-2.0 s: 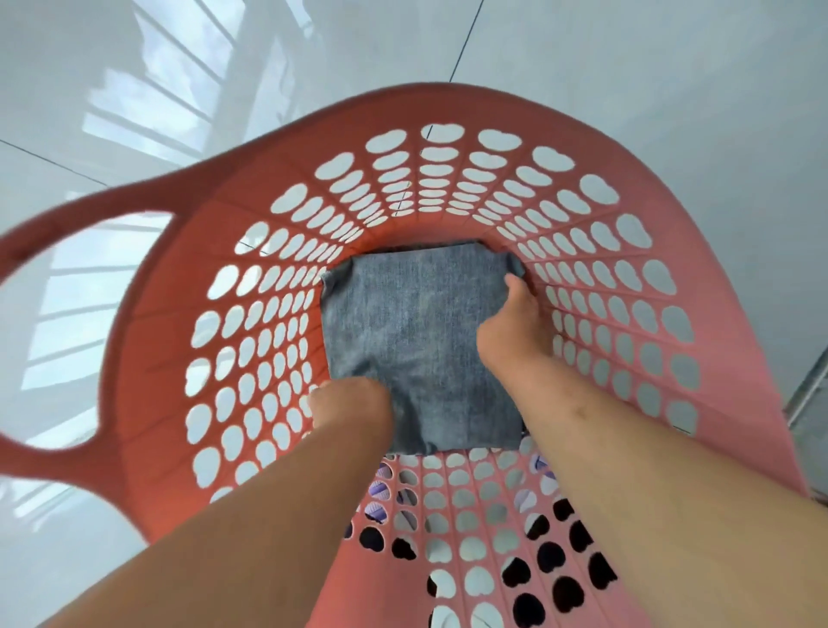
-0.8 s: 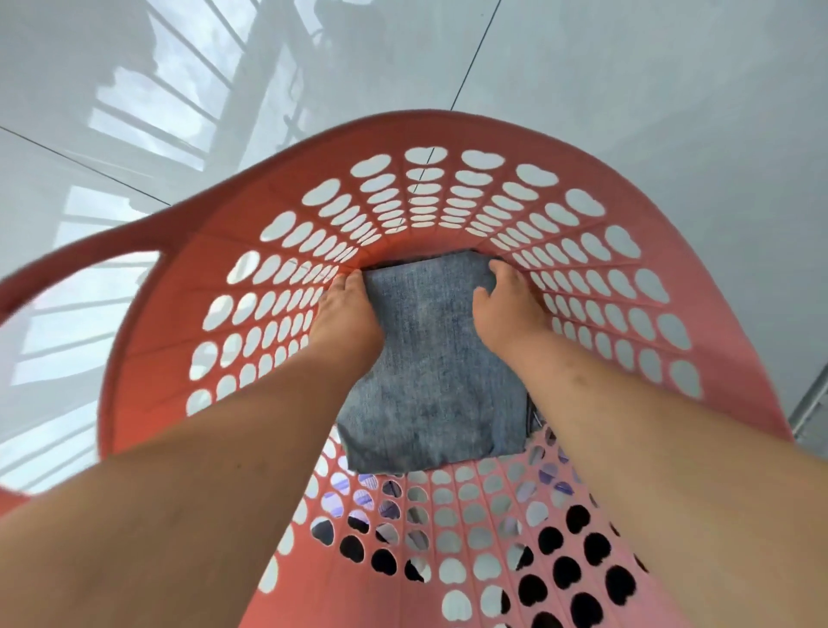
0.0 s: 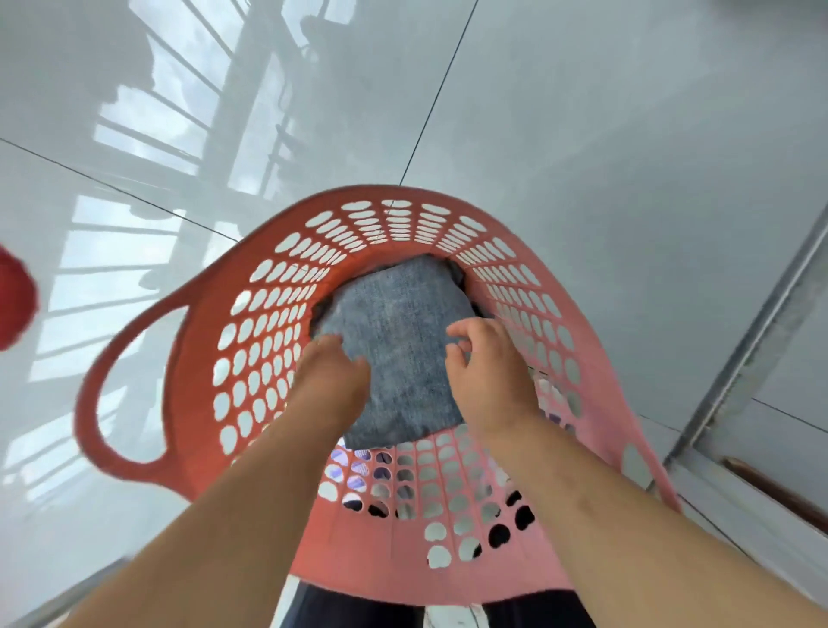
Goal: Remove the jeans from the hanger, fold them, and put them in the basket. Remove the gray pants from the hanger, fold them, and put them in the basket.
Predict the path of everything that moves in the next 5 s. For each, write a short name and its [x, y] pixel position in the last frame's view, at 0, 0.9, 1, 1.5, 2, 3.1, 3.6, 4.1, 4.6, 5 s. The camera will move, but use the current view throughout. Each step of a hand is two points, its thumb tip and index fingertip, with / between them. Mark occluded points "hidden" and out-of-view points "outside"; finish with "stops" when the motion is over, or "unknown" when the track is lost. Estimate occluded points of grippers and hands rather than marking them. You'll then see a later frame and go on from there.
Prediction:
left hand: [357, 356]/[334, 337] [126, 327]/[126, 347] [130, 278]/[110, 301] unknown
right hand: [455, 342]/[450, 327] [700, 310]/[687, 327] [723, 251]/[692, 244] outside unknown

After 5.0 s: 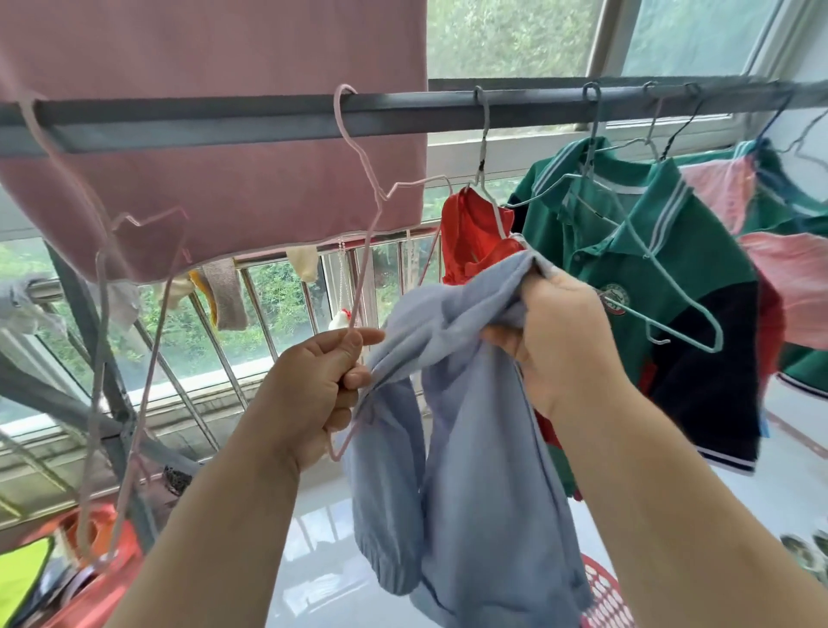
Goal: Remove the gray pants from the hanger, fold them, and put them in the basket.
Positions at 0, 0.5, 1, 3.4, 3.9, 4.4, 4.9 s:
light gray pants: [466, 427] [428, 421] [427, 431] [444, 458] [507, 475] [599, 499] outside
pink wire hanger: [378, 265] [377, 268] [381, 280] [309, 273] [349, 278] stops
left hand: [355, 338]/[384, 338] [353, 337]/[381, 337] [370, 339]/[397, 344] [298, 340]/[321, 336] [424, 365]/[430, 338] [634, 474]/[623, 451] outside
right hand: [509, 275]/[486, 274] [454, 395]/[470, 405] [482, 421]/[481, 425] [415, 445]/[421, 431] unknown

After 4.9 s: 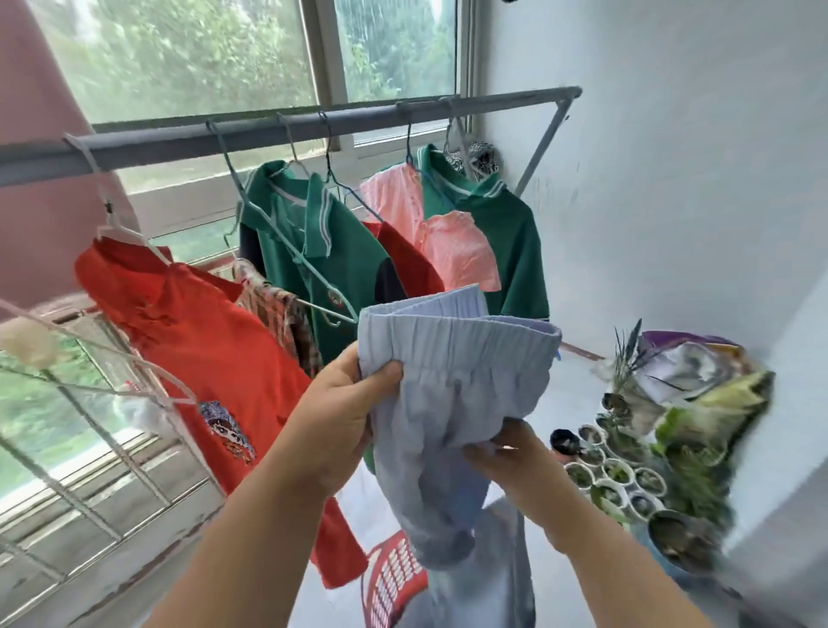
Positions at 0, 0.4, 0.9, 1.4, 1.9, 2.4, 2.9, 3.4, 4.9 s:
light gray pants: [450, 434] [444, 434] [363, 418] [356, 434] [399, 421] [435, 401] [439, 384] [412, 394] [402, 394]
left hand: [402, 368]/[415, 342] [403, 365]/[425, 331] [356, 340]/[344, 301] [397, 366]/[388, 326] [451, 352]/[433, 307] [402, 334]/[430, 314] [374, 282]/[381, 270] [429, 280]/[420, 262] [387, 272]/[401, 254]
right hand: [459, 445]/[464, 422] [472, 382]/[465, 360] [392, 331]/[402, 314] [388, 310]/[385, 310] [436, 281]/[401, 298] [458, 295]/[441, 295] [486, 277]/[482, 303] [406, 323]/[421, 257] [401, 306]/[410, 275]

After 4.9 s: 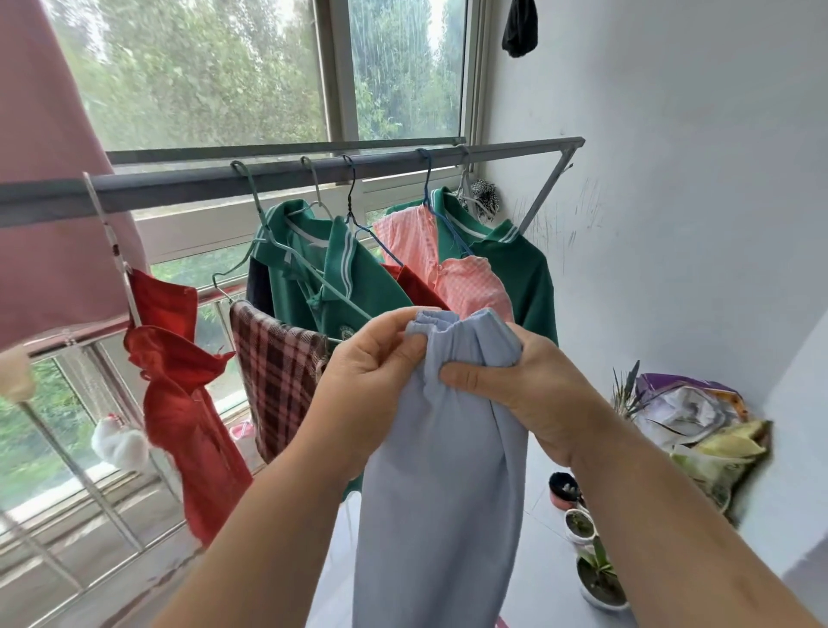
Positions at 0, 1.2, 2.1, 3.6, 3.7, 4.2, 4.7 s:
light gray pants: [440, 473] [447, 528] [450, 546] [471, 621] [473, 607] [479, 585] [454, 614]
left hand: [424, 336]/[439, 316] [399, 425]/[402, 441] [353, 443]/[363, 460] [366, 536]/[376, 528] [384, 509]/[382, 497] [378, 527]/[375, 498] [361, 544]/[358, 521]
right hand: [442, 375]/[446, 338] [539, 424]/[515, 428] [533, 486]/[534, 501] [542, 568]/[536, 553] [544, 553]/[537, 537] [557, 536]/[551, 517] [551, 586]/[548, 561]

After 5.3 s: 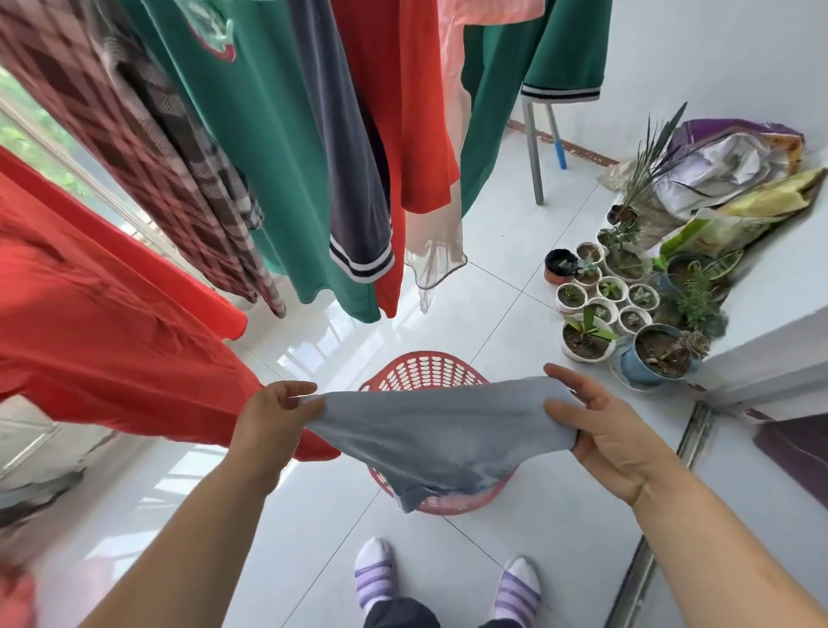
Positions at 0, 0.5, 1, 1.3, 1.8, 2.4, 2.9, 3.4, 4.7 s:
light gray pants: [433, 434] [447, 465] [433, 404] [434, 379] [434, 472] [435, 470] [432, 451] [433, 460] [431, 426]
left hand: [322, 402]/[318, 391] [337, 440]/[338, 434] [328, 378]/[336, 369] [332, 394]/[340, 386] [359, 477]/[367, 473] [380, 502]/[388, 482] [370, 484]/[365, 469] [367, 466]/[363, 456] [375, 477]/[384, 472]
right hand: [547, 410]/[538, 370] [539, 466]/[533, 443] [527, 385]/[524, 369] [524, 386]/[518, 373] [508, 488]/[499, 484] [510, 488]/[497, 475] [489, 461]/[497, 445] [505, 475]/[500, 456] [501, 463]/[489, 441]

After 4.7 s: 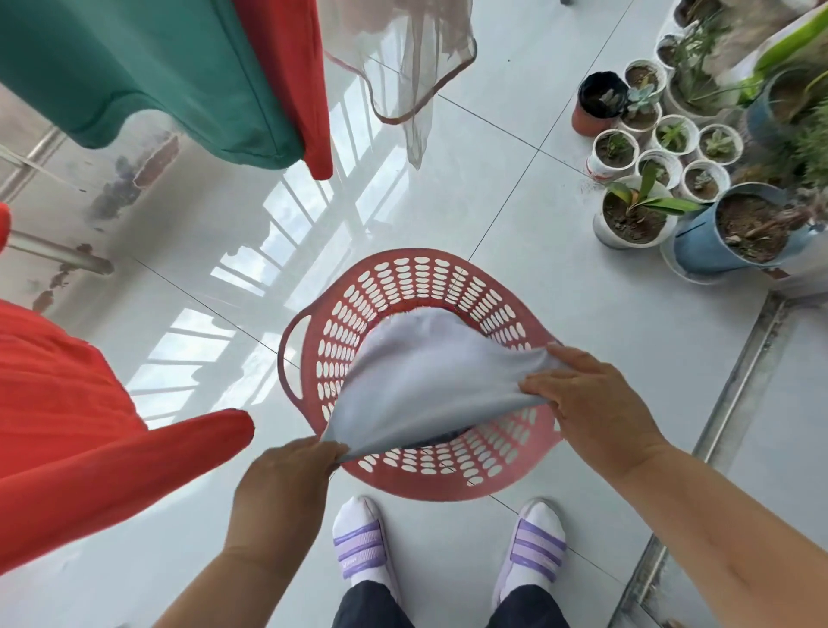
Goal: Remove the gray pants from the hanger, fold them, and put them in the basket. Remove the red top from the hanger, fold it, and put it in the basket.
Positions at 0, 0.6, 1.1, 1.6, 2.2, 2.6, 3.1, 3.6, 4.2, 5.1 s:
light gray pants: [424, 382] [427, 378] [423, 370] [424, 372] [418, 364] [418, 368] [421, 375] [421, 380] [437, 378] [437, 378]
left hand: [328, 482]/[345, 473] [348, 417]/[353, 418] [337, 353]/[347, 343] [347, 347]/[358, 324] [385, 406]/[375, 384] [391, 423]/[385, 408] [388, 399]/[380, 379] [384, 396]/[372, 380] [390, 418]/[369, 382] [426, 465]/[368, 312]
right hand: [551, 436]/[530, 402] [520, 382]/[508, 357] [494, 318]/[481, 308] [473, 315]/[454, 291] [479, 380]/[488, 360] [480, 393]/[488, 390] [456, 355]/[446, 327] [453, 347]/[461, 336] [583, 384]/[586, 367] [615, 426]/[611, 457]

